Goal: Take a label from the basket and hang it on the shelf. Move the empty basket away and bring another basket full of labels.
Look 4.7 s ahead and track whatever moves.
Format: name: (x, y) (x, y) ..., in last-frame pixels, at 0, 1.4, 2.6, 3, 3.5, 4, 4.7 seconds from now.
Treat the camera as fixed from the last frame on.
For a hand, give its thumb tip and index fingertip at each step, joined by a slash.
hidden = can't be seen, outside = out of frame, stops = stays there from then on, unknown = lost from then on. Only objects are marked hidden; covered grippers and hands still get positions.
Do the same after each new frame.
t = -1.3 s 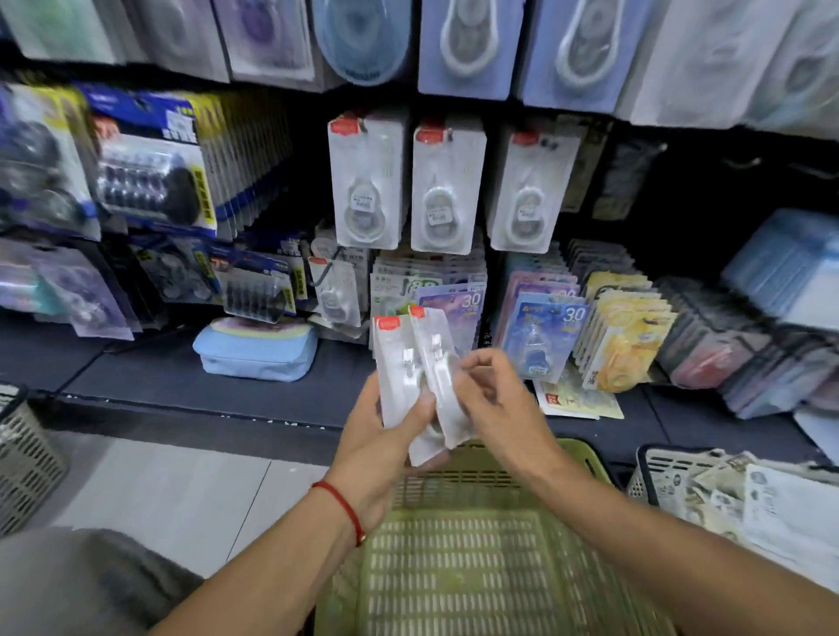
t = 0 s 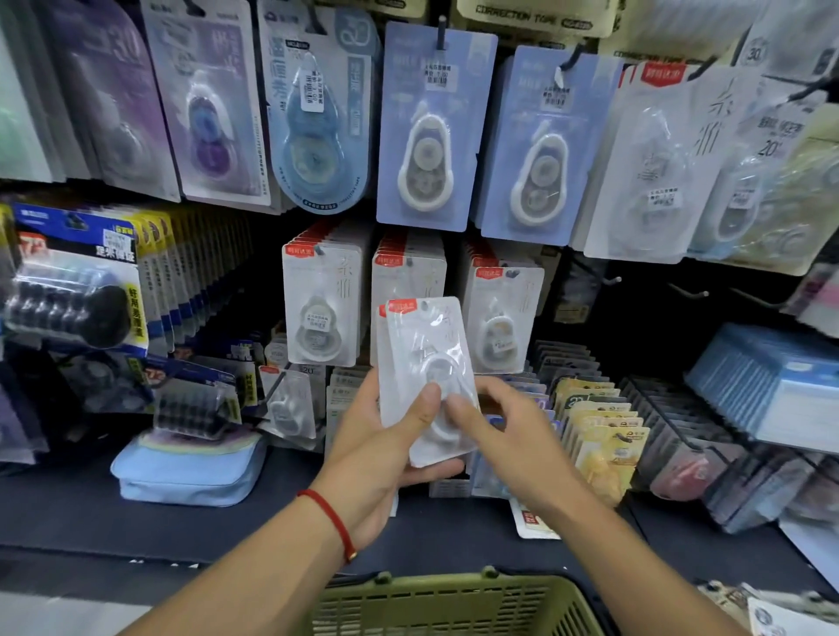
white correction tape packs with red tag: (427, 378) (430, 372) (407, 309) (400, 343) stops
green shopping basket: (439, 610) (439, 610) (439, 610) (439, 610) outside outside outside
beige shopping basket: (767, 612) (767, 612) (767, 612) (767, 612) (767, 612) (767, 612) outside
left hand: (441, 389)/(430, 361) (429, 379)/(431, 359) (383, 409)/(398, 338) (362, 528)/(374, 480) outside outside outside
right hand: (449, 395)/(444, 387) (448, 380)/(447, 361) (428, 398)/(409, 332) (532, 513)/(521, 493) outside/(592, 594) outside outside

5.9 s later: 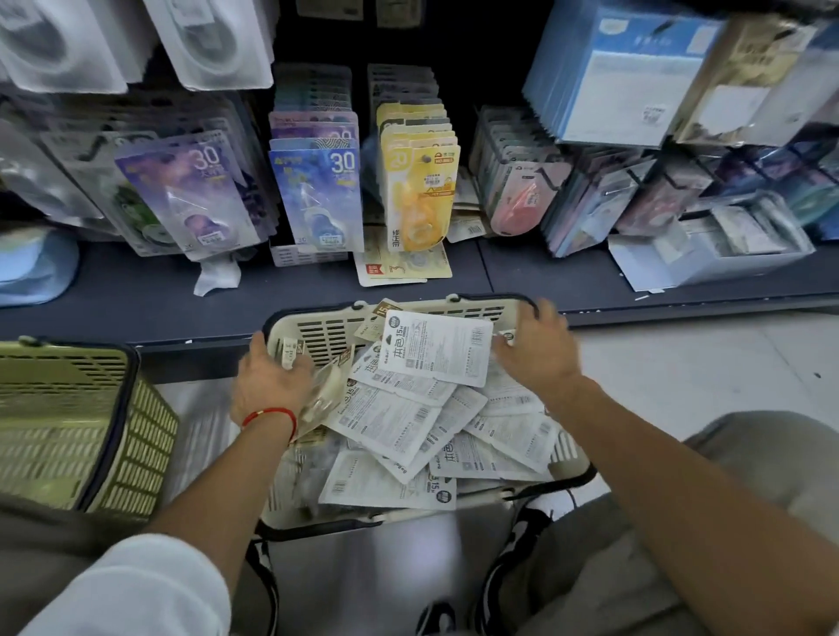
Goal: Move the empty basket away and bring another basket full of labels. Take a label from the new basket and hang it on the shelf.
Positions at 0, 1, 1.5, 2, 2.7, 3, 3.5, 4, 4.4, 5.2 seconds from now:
beige shopping basket: (419, 413) (342, 283) stops
cream correction tape pack: hidden hidden (297, 371) (314, 354) (270, 338) (226, 230) (173, 63) (97, 21) outside outside
cream correction tape pack: hidden hidden hidden (392, 318) (325, 347) (295, 242) (225, 112) outside (137, 9) outside
cream correction tape pack: hidden hidden hidden hidden hidden (381, 209) outside outside outside outside
left hand: (302, 353)/(257, 330) (347, 384)/(329, 356) (302, 362)/(298, 348) (324, 349)/(315, 334) (315, 353)/(297, 330) (269, 246)/(261, 225) (188, 83)/(211, 77) (205, 66)/(179, 27) (166, 19)/outside outside
right hand: (496, 335)/(520, 309) (460, 338)/(450, 318) (394, 388)/(400, 362) (418, 279)/(414, 316) (472, 319)/(466, 320) (438, 207)/(422, 214) (317, 115)/(340, 121) outside (343, 3)/outside outside

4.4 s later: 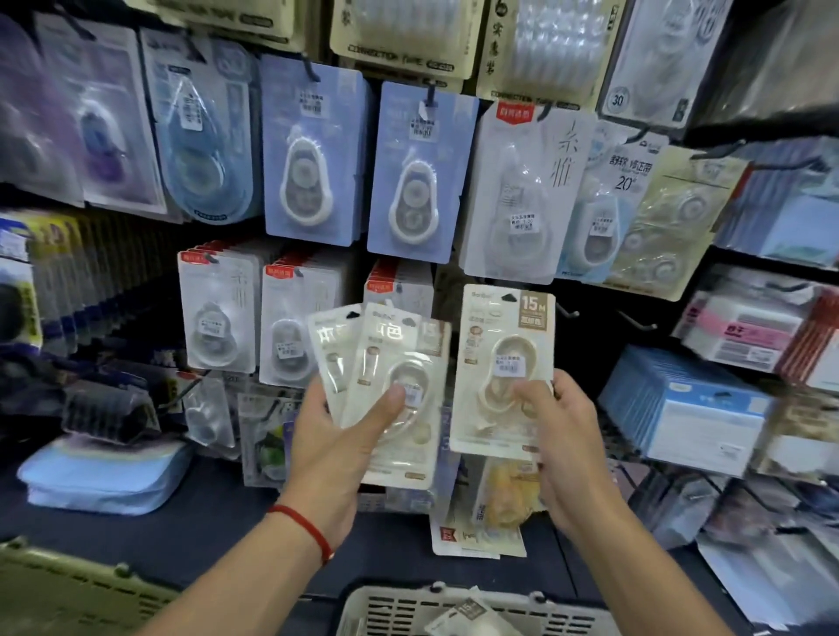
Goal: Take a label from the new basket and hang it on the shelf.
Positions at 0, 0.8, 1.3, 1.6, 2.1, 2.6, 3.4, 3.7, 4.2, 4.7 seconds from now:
cream correction tape pack: (336, 361) (340, 358) (382, 370) (388, 384) (389, 380) (451, 387) (487, 361) (472, 333) (465, 316) (465, 316)
cream correction tape pack: (397, 396) (406, 386) (454, 391) (498, 366) (482, 346) (479, 293) (479, 293) hidden hidden hidden
cream correction tape pack: (503, 372) (471, 319) (471, 298) (471, 298) hidden hidden hidden hidden hidden hidden
left hand: (406, 396)/(372, 362) (414, 386)/(374, 354) (428, 379)/(407, 359) (394, 368)/(382, 357) (389, 392)/(380, 369) (453, 404)/(436, 359) (434, 424)/(435, 389) (395, 429)/(410, 371) (399, 514)/(416, 471) outside
right hand: (507, 385)/(505, 372) (479, 332)/(493, 337) (463, 392)/(464, 378) (505, 361)/(505, 350) (490, 341)/(492, 327) (471, 370)/(468, 364) (497, 355)/(496, 354) (489, 321)/(485, 330) (471, 497)/(470, 489) outside

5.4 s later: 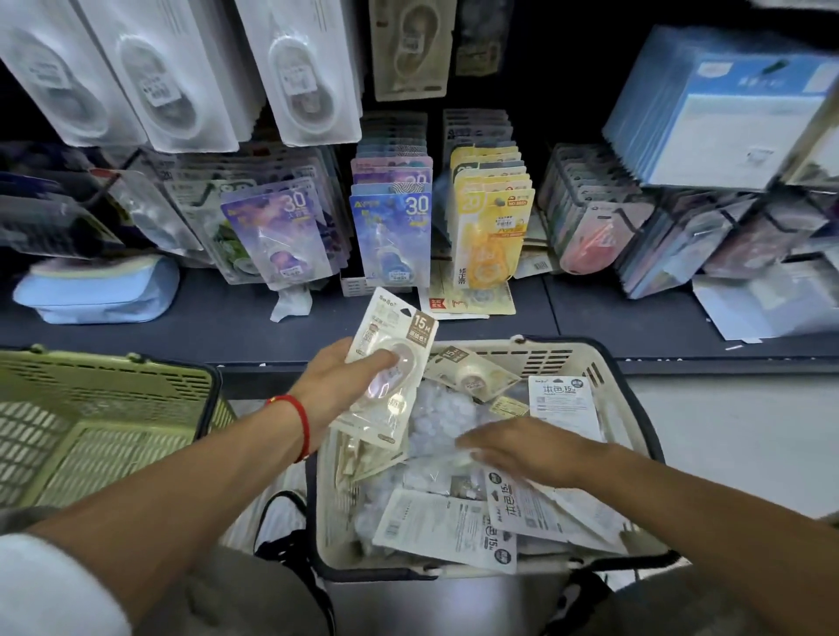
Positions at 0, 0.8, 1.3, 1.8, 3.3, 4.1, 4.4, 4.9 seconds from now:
cream correction tape pack: (387, 370) (347, 322) (332, 255) (258, 76) outside outside outside outside
cream correction tape pack: (422, 414) (393, 357) (390, 288) (340, 122) (312, 69) (427, 56) (420, 19) hidden
cream correction tape pack: (472, 374) (458, 373) (486, 285) (412, 150) outside outside hidden hidden
left hand: (396, 352)/(395, 343) (405, 360)/(375, 332) (404, 280)/(379, 258) (403, 170)/(358, 139) (352, 50)/(291, 36) (278, 77)/(249, 47) (325, 94)/(269, 66) (387, 142)/(355, 53)
right hand: (477, 455)/(460, 442) (470, 374)/(469, 360) (508, 237)/(487, 247) (453, 135)/(445, 146) (394, 50)/(378, 66) (435, 70)/(460, 61) (433, 119)/(429, 140) (435, 73)/(442, 63)

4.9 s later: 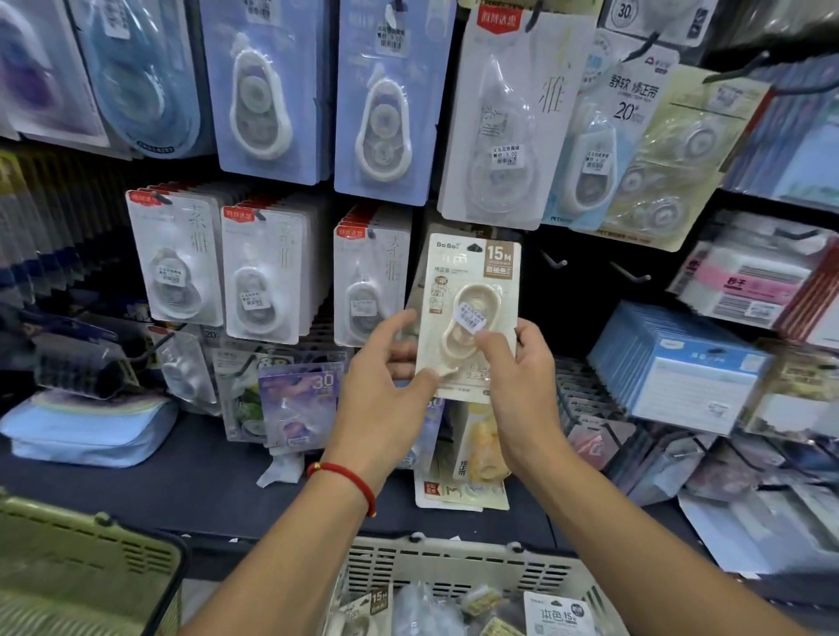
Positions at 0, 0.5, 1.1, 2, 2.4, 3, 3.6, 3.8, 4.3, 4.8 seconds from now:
cream correction tape pack: (467, 317) (451, 307) (430, 274) (473, 323) stops
cream correction tape pack: (558, 616) (558, 616) (558, 616) (558, 616) outside (545, 617) (409, 607) (395, 609) outside (404, 607)
cream correction tape pack: outside outside outside outside outside outside outside outside outside (450, 625)
left hand: (431, 372)/(420, 310) (411, 365)/(411, 325) (381, 388)/(390, 304) (430, 599)/(454, 558) outside outside/(470, 625) (377, 585)/(387, 548) (358, 572)/(374, 555) outside/(459, 591) (443, 603)/(417, 563)
right hand: (477, 333)/(479, 321) (473, 321)/(473, 301) (449, 329)/(445, 284) (524, 560)/(526, 553) outside (606, 617)/(567, 590) outside (590, 631)/outside (520, 602)/(511, 623) outside

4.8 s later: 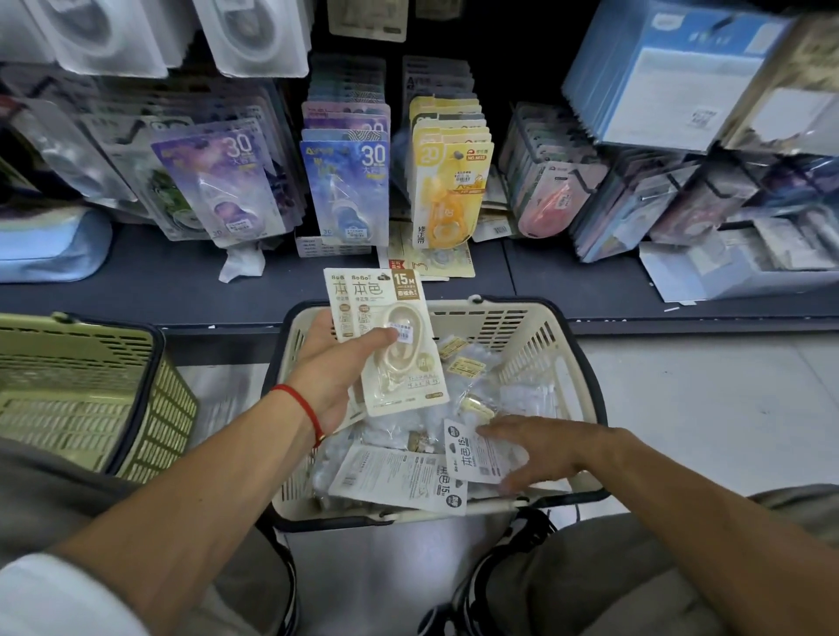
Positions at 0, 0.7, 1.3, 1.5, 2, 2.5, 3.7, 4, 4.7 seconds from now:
cream correction tape pack: (343, 328) (303, 189) (120, 42) (96, 17) (117, 3) (210, 18) (262, 11) (315, 5) outside
cream correction tape pack: (395, 341) (342, 216) (174, 24) (164, 12) (185, 5) (286, 24) outside outside outside
cream correction tape pack: (498, 455) (444, 212) outside outside outside outside hidden hidden hidden
left hand: (396, 335)/(371, 309) (374, 210)/(346, 180) (206, 57)/outside (199, 48)/outside (224, 35)/outside (301, 48)/(235, 3) (269, 40)/outside (316, 24)/outside (348, 76)/(324, 10)
right hand: (497, 489)/(479, 422) (472, 177)/(440, 188) outside outside outside (325, 48)/(320, 59) outside outside outside

